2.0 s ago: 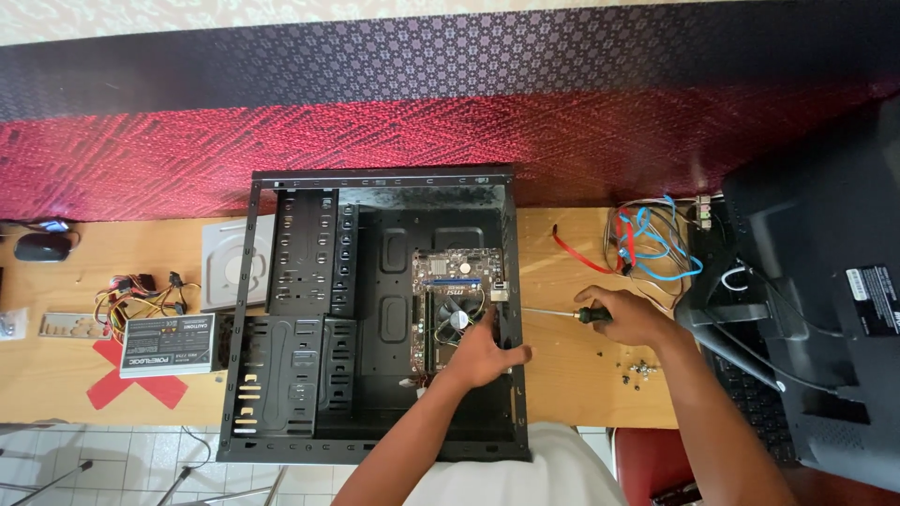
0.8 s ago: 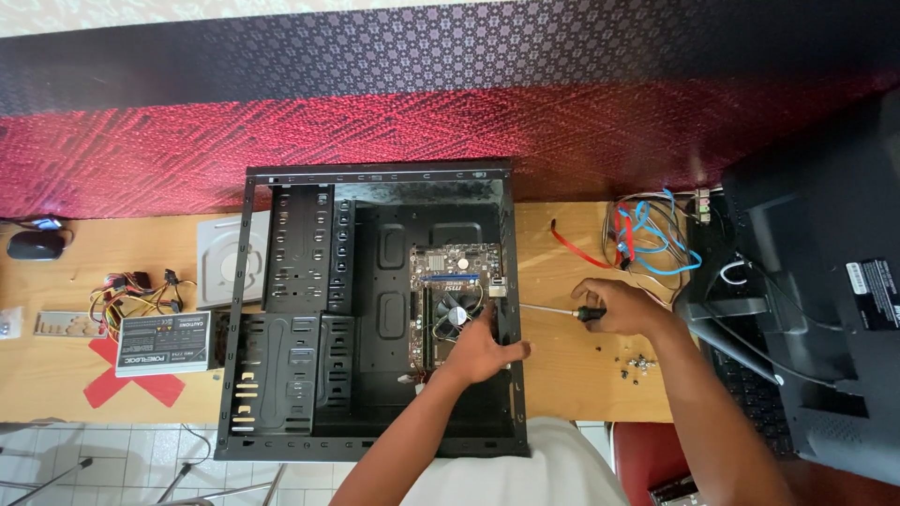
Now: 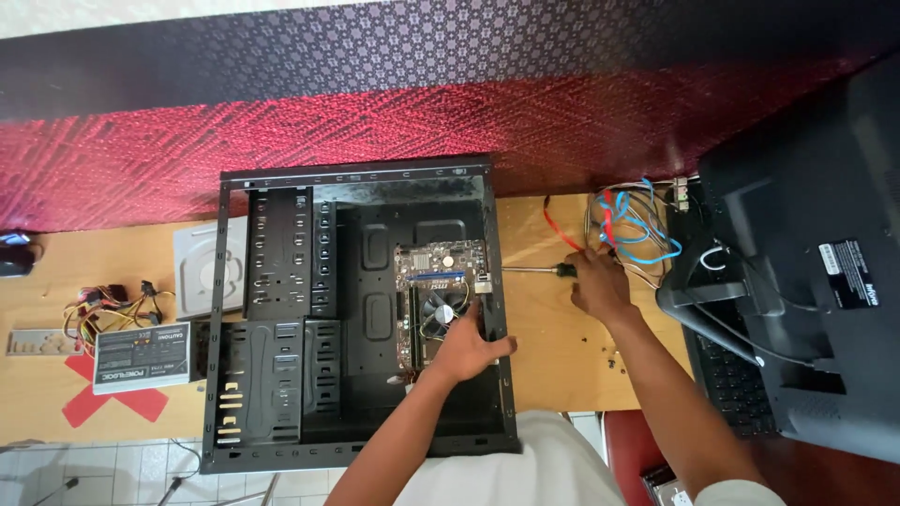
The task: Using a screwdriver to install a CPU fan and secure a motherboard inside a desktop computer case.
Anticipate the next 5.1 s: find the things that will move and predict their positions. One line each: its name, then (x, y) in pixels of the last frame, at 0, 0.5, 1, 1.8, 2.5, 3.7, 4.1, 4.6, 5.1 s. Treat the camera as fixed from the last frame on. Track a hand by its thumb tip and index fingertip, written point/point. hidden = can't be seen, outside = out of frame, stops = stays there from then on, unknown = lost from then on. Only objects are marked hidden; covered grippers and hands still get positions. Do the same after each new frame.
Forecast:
screwdriver with green and black handle: (560, 270) (566, 280) (568, 299) (567, 307) (625, 312) (504, 429) (514, 438) (535, 435) (540, 423)
left hand: (523, 346)/(484, 307) (522, 347)/(480, 306) (529, 338)/(505, 309) (516, 339)/(499, 312) (456, 319)/(464, 312) (404, 440)/(387, 430) (423, 449)/(409, 435) (449, 436)/(436, 421) (455, 433)/(442, 420)
right hand: (573, 288)/(568, 263) (578, 290)/(568, 272) (577, 309)/(566, 291) (577, 316)/(567, 300) (624, 325)/(617, 309) (510, 450)/(510, 416) (519, 456)/(519, 423) (540, 454)/(542, 425) (543, 443)/(542, 415)

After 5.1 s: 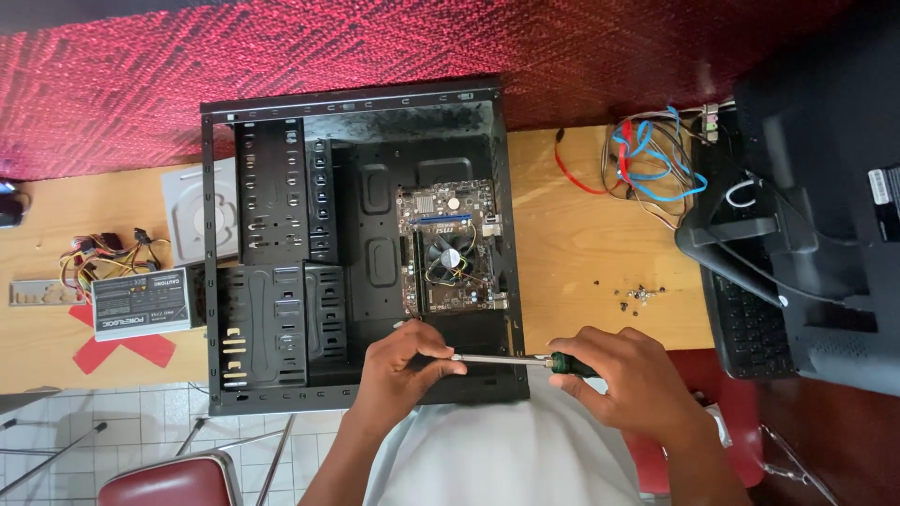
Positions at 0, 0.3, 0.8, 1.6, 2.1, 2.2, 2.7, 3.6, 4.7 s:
screwdriver with green and black handle: (550, 361) (547, 376) (543, 365) (635, 298) (584, 336) (553, 347) (521, 366) (522, 352) (633, 295)
left hand: (462, 371)/(448, 358) (474, 385)/(465, 370) (506, 352)/(508, 328) (478, 340)/(474, 344) (489, 336)/(488, 332) (506, 350)/(505, 343) (501, 366)/(507, 362) (434, 351)/(430, 338) (547, 276)/(546, 277)
right hand: (553, 380)/(553, 353) (558, 379)/(543, 375) (562, 374)/(539, 375) (625, 306)/(636, 308) (583, 345)/(580, 333) (553, 353)/(552, 343) (519, 374)/(510, 364) (532, 366)/(516, 344) (638, 307)/(632, 288)

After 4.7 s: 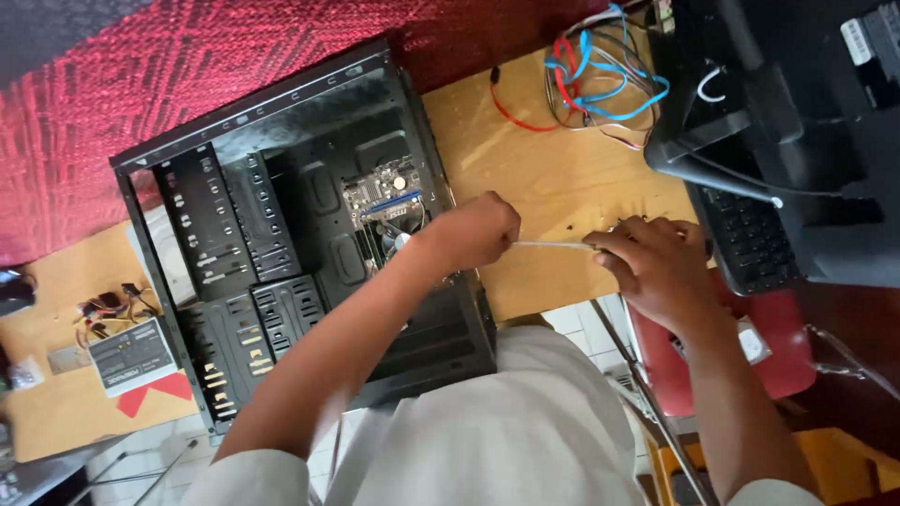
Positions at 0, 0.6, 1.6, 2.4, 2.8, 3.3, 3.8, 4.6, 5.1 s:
screwdriver with green and black handle: (591, 246) (555, 275) (546, 261) (545, 259) (545, 256) (547, 240) (565, 238) (573, 354) (579, 360)
left hand: (503, 244)/(503, 245) (484, 258)/(485, 258) (415, 289)/(426, 296) (464, 301)/(466, 284) (469, 309)/(445, 267) (497, 293)/(469, 280) (439, 293)/(447, 284) (476, 342)/(476, 328) (489, 359)/(480, 342)
right hand: (597, 258)/(589, 238) (559, 283)/(551, 272) (547, 264)/(544, 259) (561, 266)/(546, 248) (561, 259)/(545, 243) (567, 248)/(548, 229) (579, 253)/(564, 229) (580, 368)/(565, 343) (588, 375)/(572, 352)

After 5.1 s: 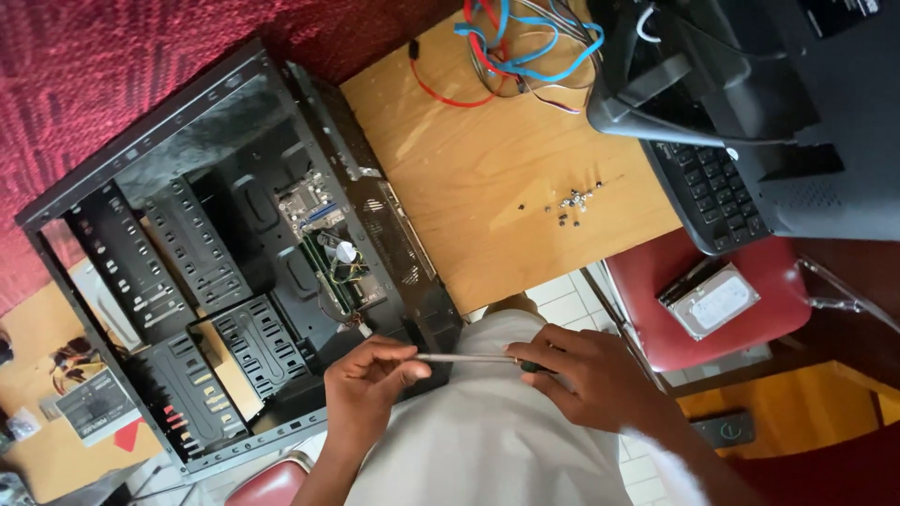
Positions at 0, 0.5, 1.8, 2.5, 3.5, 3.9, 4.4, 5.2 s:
screwdriver with green and black handle: (516, 361) (495, 365) (506, 247) (501, 260) (496, 253) (490, 242) (472, 231) (479, 231)
left hand: (425, 371)/(415, 353) (408, 369)/(396, 357) (434, 231)/(446, 230) (421, 249)/(432, 251) (396, 308)/(396, 278) (428, 291)/(420, 292) (403, 343)/(397, 287) (397, 346)/(387, 325)
right hand: (526, 376)/(509, 354) (505, 378)/(488, 356) (509, 261)/(500, 241) (504, 272)/(495, 258) (502, 261)/(488, 250) (504, 251)/(488, 230) (482, 239)/(479, 220) (504, 242)/(489, 222)

